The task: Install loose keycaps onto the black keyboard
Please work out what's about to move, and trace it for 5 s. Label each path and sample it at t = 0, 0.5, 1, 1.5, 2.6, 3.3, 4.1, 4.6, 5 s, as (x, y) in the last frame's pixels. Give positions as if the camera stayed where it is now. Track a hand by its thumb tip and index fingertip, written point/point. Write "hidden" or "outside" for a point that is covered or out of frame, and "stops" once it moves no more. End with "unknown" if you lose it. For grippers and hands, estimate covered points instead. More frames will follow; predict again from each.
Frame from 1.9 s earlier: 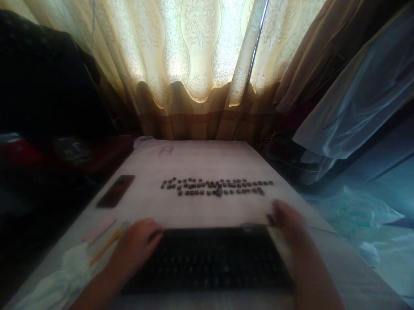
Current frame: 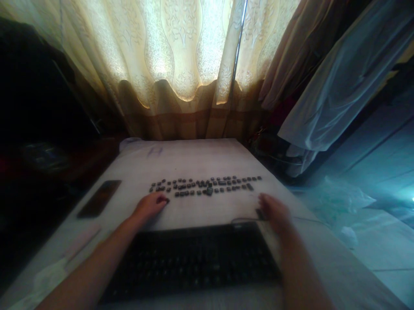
left hand: (168, 202)/(166, 197) (170, 204)/(167, 198) (169, 201)/(169, 202) (167, 209)/(168, 209) (162, 256)/(166, 248) (159, 247)/(163, 245) (163, 250)/(160, 248) (162, 247)/(163, 245) (160, 251)/(162, 253)

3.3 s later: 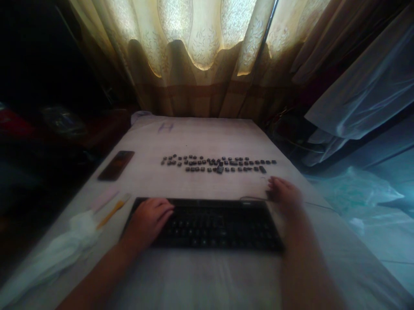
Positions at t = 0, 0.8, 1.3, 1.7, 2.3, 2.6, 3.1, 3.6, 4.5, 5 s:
left hand: (170, 212)/(173, 210) (174, 215)/(171, 213) (173, 212)/(173, 211) (171, 215)/(173, 217) (172, 216)/(174, 217) (172, 215)/(173, 217) (169, 214)/(175, 215) (169, 218)/(175, 216) stops

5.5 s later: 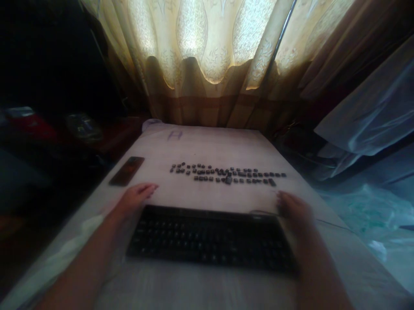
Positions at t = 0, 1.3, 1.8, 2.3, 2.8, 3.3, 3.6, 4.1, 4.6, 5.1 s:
black keycap: (196, 178) (194, 176) (196, 204) hidden hidden hidden hidden hidden hidden hidden
left hand: (156, 188)/(157, 188) (144, 179)/(146, 176) stops
right hand: (278, 195)/(279, 194) (196, 178)/(197, 180) (200, 207)/(197, 205) (190, 230)/(188, 225) (191, 230)/(187, 226) (191, 229)/(187, 226) (192, 229)/(189, 228) (193, 229)/(193, 233) stops

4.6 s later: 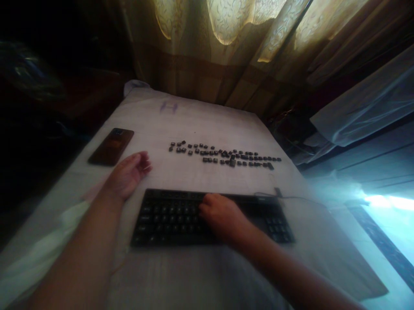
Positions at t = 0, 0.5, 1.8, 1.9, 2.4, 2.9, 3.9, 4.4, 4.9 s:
wire keycap puller with black handle: (278, 192) (278, 192) (278, 192) (278, 192) (278, 192) (278, 192) (277, 194) (301, 186) (259, 193)
right hand: (203, 209)/(203, 216) (202, 211)/(204, 218) (204, 214)/(200, 212) (203, 214)/(199, 213) (202, 213)/(201, 215) (219, 200)/(215, 204) (281, 201)/(275, 194) (291, 189)/(291, 190) (241, 200)/(243, 196)

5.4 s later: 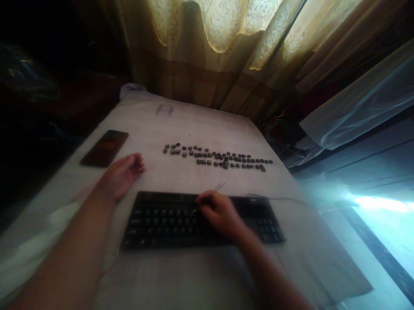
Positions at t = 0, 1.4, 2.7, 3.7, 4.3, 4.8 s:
wire keycap puller with black handle: (209, 197) (208, 204) (205, 198) (203, 205) (203, 206) (226, 202)
left hand: (135, 159)/(138, 157) (135, 159)/(138, 157) (136, 159)/(138, 157) (134, 159)/(138, 157) (139, 160)/(142, 159) (163, 170)/(161, 165)
right hand: (203, 207)/(197, 204) (193, 211)/(194, 211) (194, 205)/(193, 204) (191, 206)/(193, 211) (191, 203)/(196, 215) (206, 197)/(208, 210)

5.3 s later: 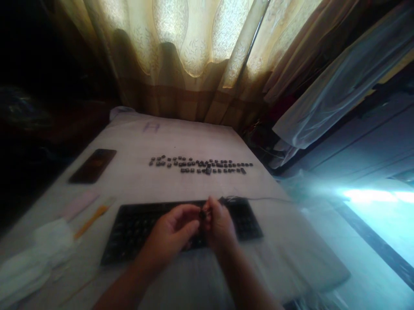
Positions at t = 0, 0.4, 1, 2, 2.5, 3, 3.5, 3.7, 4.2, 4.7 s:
black keycap: (202, 215) (207, 227) hidden (175, 200) (182, 204) (176, 219) stops
wire keycap puller with black handle: (219, 202) (229, 209) (223, 214) (253, 198) stops
left hand: (203, 227)/(202, 215) (210, 239)/(204, 225) (200, 229)/(196, 220) (176, 202)/(173, 199) (183, 207)/(181, 203) (134, 187)/(135, 183) (128, 192)/(128, 188) (128, 193)/(129, 189) (129, 193)/(130, 189) (131, 195)/(133, 191)
right hand: (209, 193)/(207, 211) (215, 203)/(212, 220) (204, 212)/(200, 223) (251, 196)/(257, 205) (186, 207)/(179, 202) (178, 221)/(175, 217) (178, 222)/(173, 219) (179, 222)/(175, 221) stops

